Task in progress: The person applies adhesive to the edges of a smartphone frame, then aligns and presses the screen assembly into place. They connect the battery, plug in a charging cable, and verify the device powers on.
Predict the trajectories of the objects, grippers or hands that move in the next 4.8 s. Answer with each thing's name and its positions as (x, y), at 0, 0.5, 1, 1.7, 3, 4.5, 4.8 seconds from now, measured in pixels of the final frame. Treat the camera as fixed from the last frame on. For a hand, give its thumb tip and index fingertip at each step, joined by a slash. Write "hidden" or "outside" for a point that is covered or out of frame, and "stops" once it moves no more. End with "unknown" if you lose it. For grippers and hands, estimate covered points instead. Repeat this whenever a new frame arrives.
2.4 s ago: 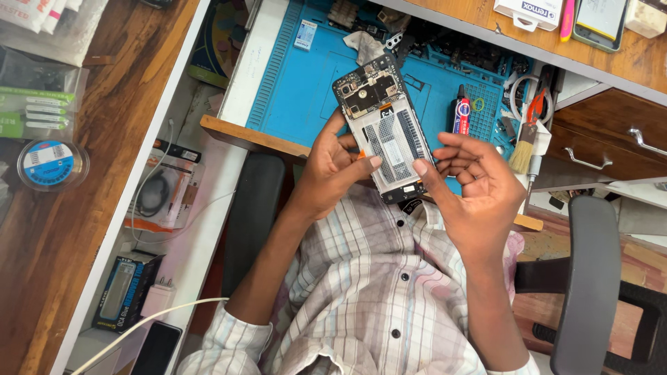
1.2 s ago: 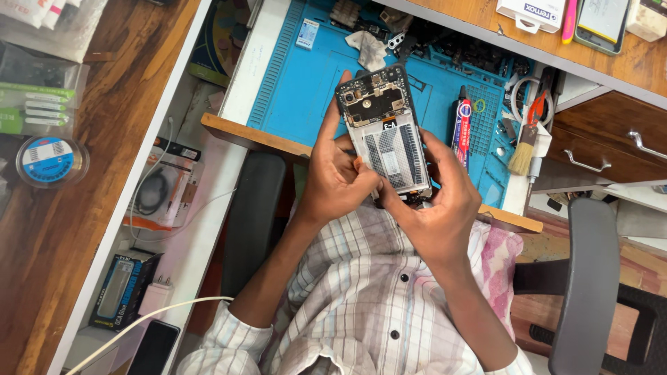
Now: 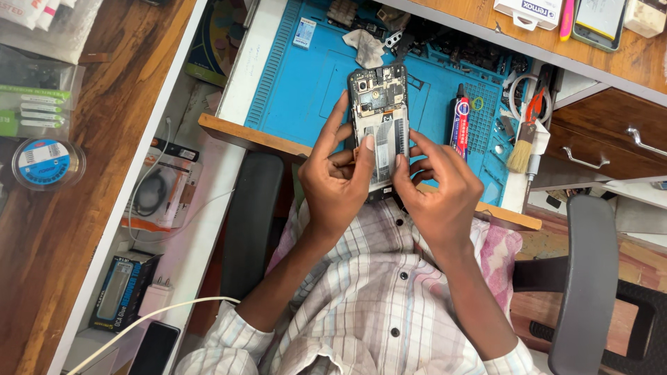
black smartphone with open back: (379, 130) (373, 133) (364, 136) (349, 130) (346, 125) (325, 126) (323, 123)
left hand: (369, 141)/(341, 93) (380, 146)/(348, 102) (374, 142)/(338, 96) (363, 137)/(318, 97) (361, 145)/(318, 110) (342, 137)/(301, 105) (343, 135)/(317, 106)
right hand: (402, 159)/(411, 131) (394, 152)/(403, 114) (399, 161)/(406, 129) (387, 166)/(395, 145) (379, 160)/(385, 152) (367, 156)/(374, 149) (366, 148)/(374, 141)

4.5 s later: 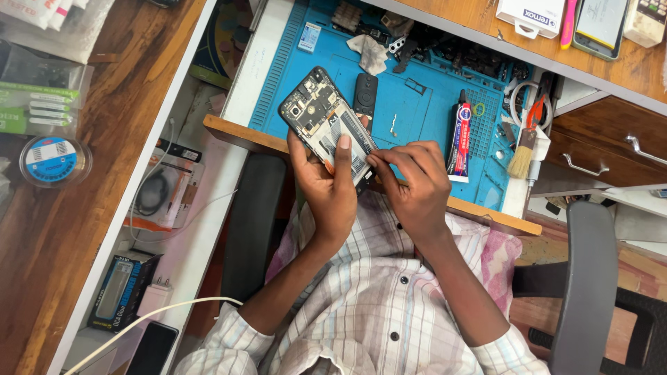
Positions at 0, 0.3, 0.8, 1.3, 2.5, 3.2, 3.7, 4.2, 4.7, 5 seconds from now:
black smartphone with open back: (330, 128) (328, 125) (329, 128) (334, 132) (336, 130) (346, 133) (351, 137) (358, 139) (354, 141) (352, 142)
white phone battery with yellow edges: (600, 21) (600, 21) (600, 21) (600, 21) (600, 21) (600, 21) (600, 21) (600, 21) (607, 26) (618, 22)
left hand: (347, 139)/(307, 107) (348, 137)/(323, 108) (346, 137)/(316, 107) (352, 138)/(323, 107) (352, 140)/(324, 112) (362, 143)/(330, 111) (364, 143)/(336, 112) (374, 143)/(345, 107) (368, 142)/(341, 110) (365, 144)/(341, 112)
right hand: (371, 158)/(378, 152) (370, 150)/(379, 144) (384, 144)/(389, 135) (383, 142)/(390, 140) (367, 153)/(376, 134) (384, 139)/(385, 140) (381, 139)/(382, 131) (615, 14)/(631, 6) (590, 39)/(616, 32) (616, 47)/(639, 32)

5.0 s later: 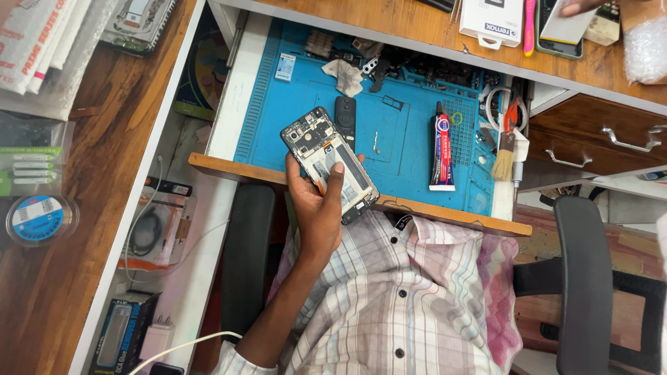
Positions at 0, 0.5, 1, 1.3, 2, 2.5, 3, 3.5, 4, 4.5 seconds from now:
black smartphone with open back: (329, 165) (331, 164) (327, 163) (335, 165) (345, 165) (343, 166) (347, 165) (360, 165) (363, 162) (352, 161)
white phone battery with yellow edges: (568, 21) (592, 18) (452, 151) (444, 146) (358, 185) (345, 189) (349, 186) (361, 186) (366, 185) (357, 184)
left hand: (342, 165)/(315, 137) (344, 164)/(313, 134) (340, 163)/(312, 135) (348, 166)/(320, 135) (301, 165)/(327, 137) (304, 164)/(323, 139) (338, 172)/(334, 137) (351, 185)/(347, 138) (369, 185)/(339, 131) (357, 177)/(333, 130)
right hand: (575, 40)/(595, 24) (619, 41)/(594, 9) (448, 158)/(399, 92) (433, 133)/(451, 119) (362, 170)/(366, 152) (354, 171)/(368, 152) (365, 168)/(372, 166) (378, 170)/(388, 160) (392, 173)/(398, 150) (375, 211)/(376, 163)

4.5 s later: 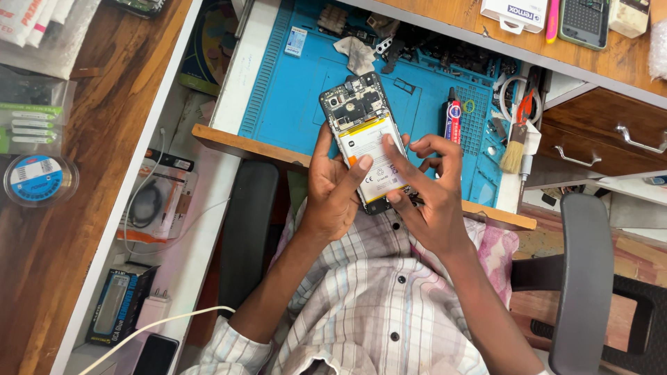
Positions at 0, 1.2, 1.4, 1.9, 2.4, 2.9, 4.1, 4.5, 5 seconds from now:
black smartphone with open back: (366, 143) (387, 159) (386, 155) (386, 155) (385, 155) (386, 156) (369, 221) (362, 206) (362, 197)
white phone battery with yellow edges: (373, 160) (389, 178) (389, 174) (388, 175) (388, 175) (388, 175) hidden hidden hidden
left hand: (369, 159)/(348, 111) (386, 174)/(366, 120) (385, 172)/(367, 119) (386, 174)/(368, 120) (387, 174)/(369, 121) (386, 172)/(366, 121) (337, 220)/(360, 209) (351, 180)/(357, 185) (360, 166)/(374, 171)
right hand: (385, 195)/(389, 146) (419, 128)/(399, 108) (409, 134)/(400, 106) (409, 131)/(398, 107) (403, 131)/(395, 107) (392, 135)/(392, 108) (399, 239)/(379, 233) (385, 232)/(372, 219) (392, 201)/(387, 192)

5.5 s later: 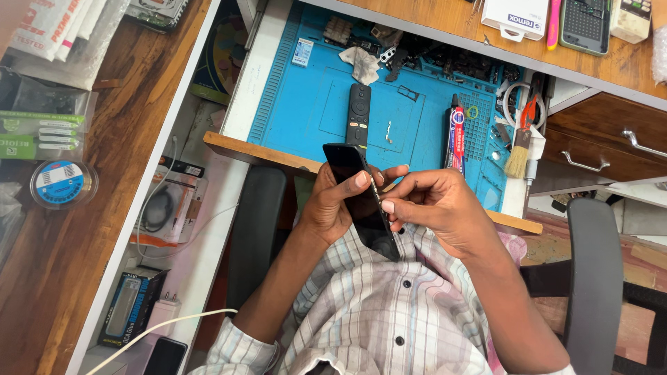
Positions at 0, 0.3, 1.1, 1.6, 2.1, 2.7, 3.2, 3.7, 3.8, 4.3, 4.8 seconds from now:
black smartphone with open back: (362, 201) (365, 202) (359, 195) (325, 167) (326, 173) (358, 225) (317, 246) (314, 138) (314, 138) (312, 147) (312, 152)
white charging cable: (156, 326) (156, 326) (156, 326) (156, 326) (190, 267) (223, 209) (408, 197) (363, 240) stops
left hand: (365, 176)/(370, 177) (371, 177)/(374, 179) (365, 169)/(366, 167) (319, 140)/(326, 143) (323, 145)/(326, 145) (353, 174)/(353, 159) (257, 208)/(304, 189) (257, 99)/(287, 97) (256, 100)/(289, 101) (258, 115)/(279, 104) (257, 127)/(289, 117)
right hand: (390, 205)/(390, 204) (390, 207)/(392, 203) (387, 194)/(384, 190) (20, 338)/(32, 291) outside (207, 121)/(179, 129) (489, 122)/(449, 129) (395, 213)/(398, 189) (395, 215)/(401, 192) (395, 213)/(401, 192) (394, 210)/(402, 201)

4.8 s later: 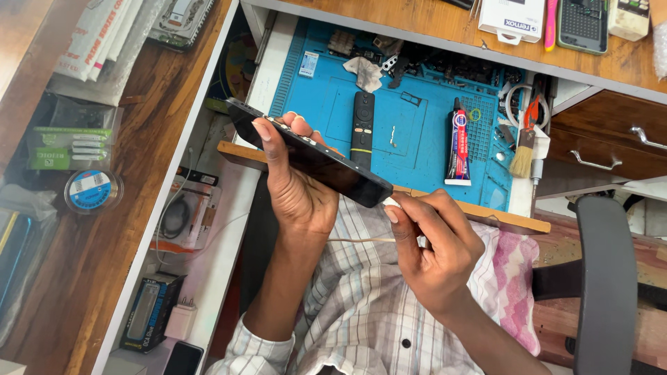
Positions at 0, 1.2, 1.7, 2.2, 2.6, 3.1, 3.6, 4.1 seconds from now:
black smartphone with open back: (310, 154) (242, 300) (260, 225) (329, 123) (288, 122) (303, 132) (306, 131) (316, 139)
white phone battery with yellow edges: hidden (334, 276) (333, 234) hidden hidden hidden hidden hidden
white charging cable: (363, 241) (391, 264) (391, 239) (355, 242) (350, 237) (351, 238) (352, 241) (362, 245)
left hand: (256, 133)/(286, 122) (206, 364)/(215, 333) (214, 244)/(231, 219) (313, 78)/(315, 81) (237, 76)/(260, 73) (255, 84)/(272, 82) (264, 87)/(280, 84) (274, 101)/(295, 96)
right hand: (390, 206)/(397, 197) (394, 268)/(397, 248) (400, 245)/(395, 230) (390, 195)/(385, 181) (382, 198)/(385, 170) (373, 187)/(378, 165) (375, 187)/(383, 171) (378, 199)/(387, 180)

